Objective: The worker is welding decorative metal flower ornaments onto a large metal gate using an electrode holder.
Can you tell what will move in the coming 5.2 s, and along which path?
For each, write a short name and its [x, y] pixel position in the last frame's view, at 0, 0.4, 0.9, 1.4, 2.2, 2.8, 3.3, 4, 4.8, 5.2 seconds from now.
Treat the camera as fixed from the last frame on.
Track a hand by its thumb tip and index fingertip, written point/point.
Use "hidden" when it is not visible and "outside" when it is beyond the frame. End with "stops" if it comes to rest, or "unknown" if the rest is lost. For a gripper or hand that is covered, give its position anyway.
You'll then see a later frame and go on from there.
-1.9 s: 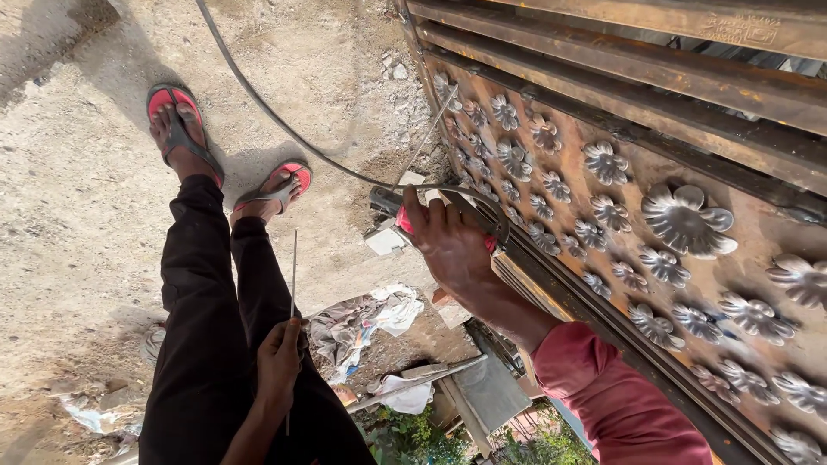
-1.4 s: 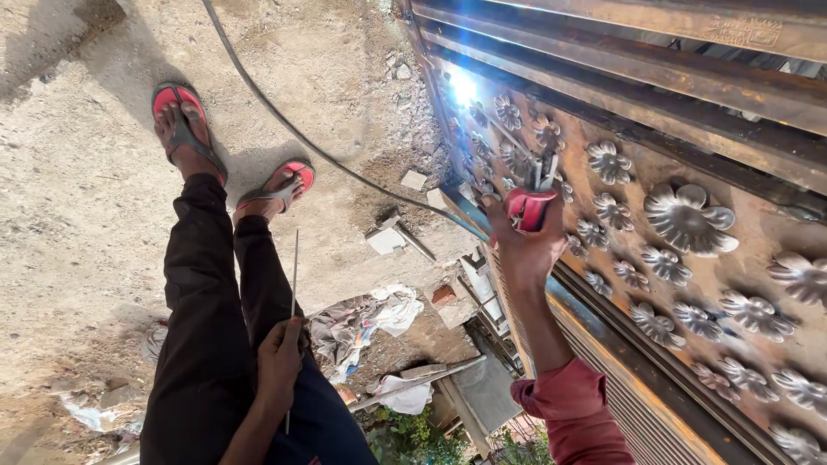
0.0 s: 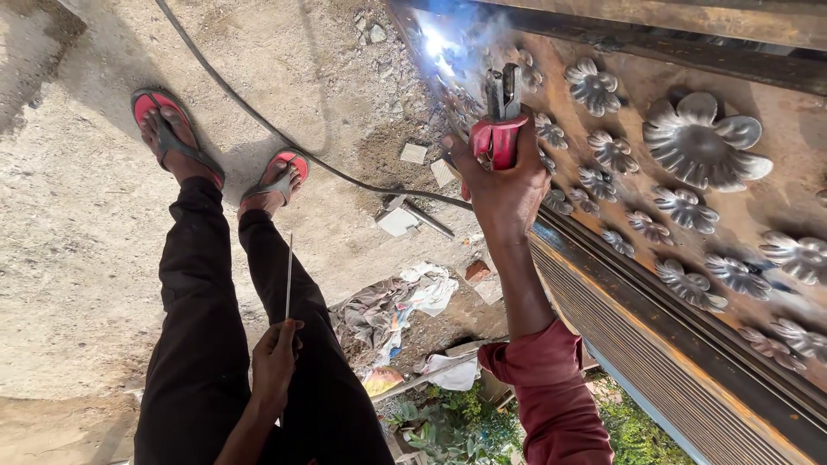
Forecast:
red electrode holder with electrode and cable: [500, 132] [455, 138] [475, 146] [491, 151] [507, 154] [507, 154] [480, 183] [491, 231] [511, 227] [525, 195]
right hand: [450, 139]/[486, 133] [411, 153]/[480, 106] [430, 152]/[488, 114] [439, 153]/[495, 124] [467, 150]/[490, 147] [465, 148]/[488, 150] [439, 179]/[482, 155] [452, 225]/[494, 212] [463, 220]/[524, 199] [474, 187]/[511, 180]

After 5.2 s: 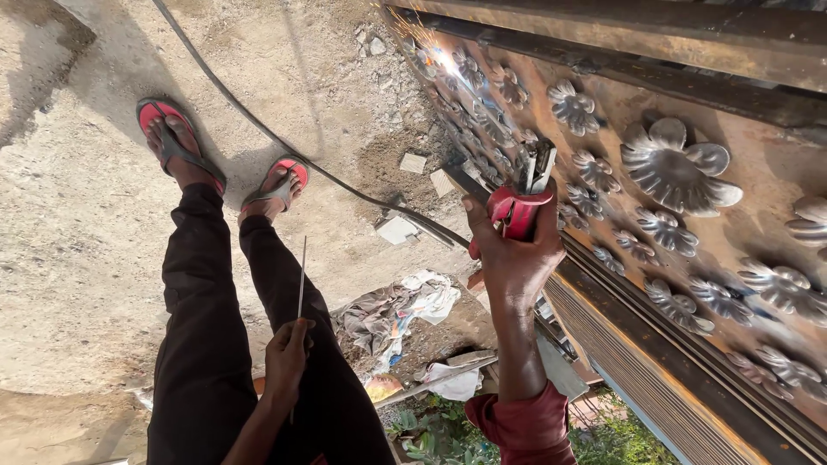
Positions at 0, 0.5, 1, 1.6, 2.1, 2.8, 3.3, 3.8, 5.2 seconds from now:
red electrode holder with electrode and cable: [521, 207] [523, 194] [519, 195] [508, 188] [521, 198] [526, 283] [569, 331] [576, 329] [600, 271]
right hand: [469, 198]/[508, 192] [474, 189]/[500, 190] [471, 188]/[500, 190] [461, 185]/[492, 181] [476, 190]/[501, 190] [482, 278]/[541, 252] [528, 320]/[567, 313] [537, 311]/[573, 305] [552, 261]/[585, 258]

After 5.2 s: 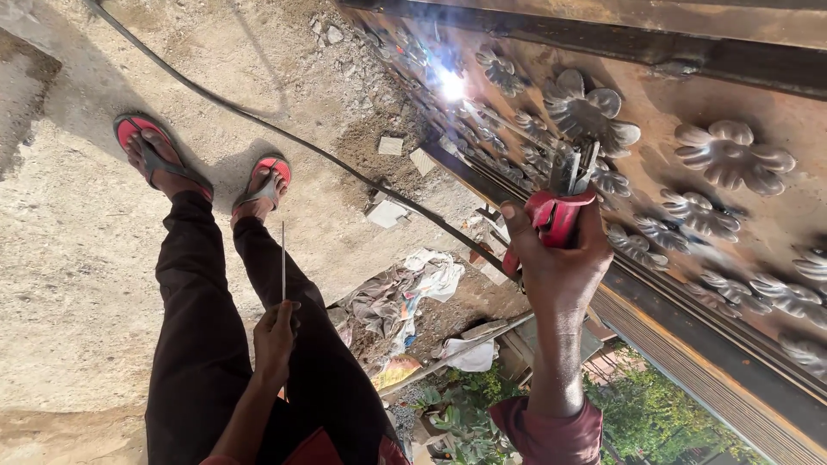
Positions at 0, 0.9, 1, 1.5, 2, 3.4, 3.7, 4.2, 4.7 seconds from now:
red electrode holder with electrode and cable: [558, 211] [542, 205] [550, 201] [561, 185] [557, 285] [521, 204] [516, 208] [536, 201] [536, 201]
right hand: [509, 207]/[543, 200] [493, 203]/[527, 190] [503, 200]/[532, 186] [514, 181]/[544, 176] [511, 277]/[555, 259] [477, 204]/[520, 179] [470, 206]/[518, 177] [499, 196]/[524, 187] [495, 197]/[522, 186]

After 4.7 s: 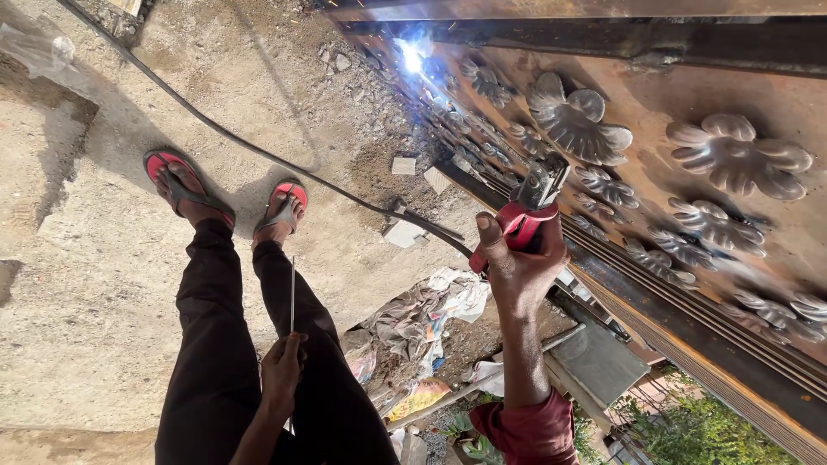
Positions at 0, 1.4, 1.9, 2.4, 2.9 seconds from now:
red electrode holder with electrode and cable: [525, 220] [518, 232] [481, 293] [444, 288] [436, 296]
thin gray spare welding rod: [292, 340] [292, 339] [294, 358] [296, 370] [302, 367]
left hand: [294, 336]/[308, 341] [295, 331]/[310, 334] [295, 353]/[309, 351] [298, 372]/[309, 364] [305, 367]/[315, 361]
right hand: [481, 217]/[511, 205] [476, 230]/[509, 214] [447, 304]/[495, 271] [419, 301]/[464, 260] [415, 309]/[452, 264]

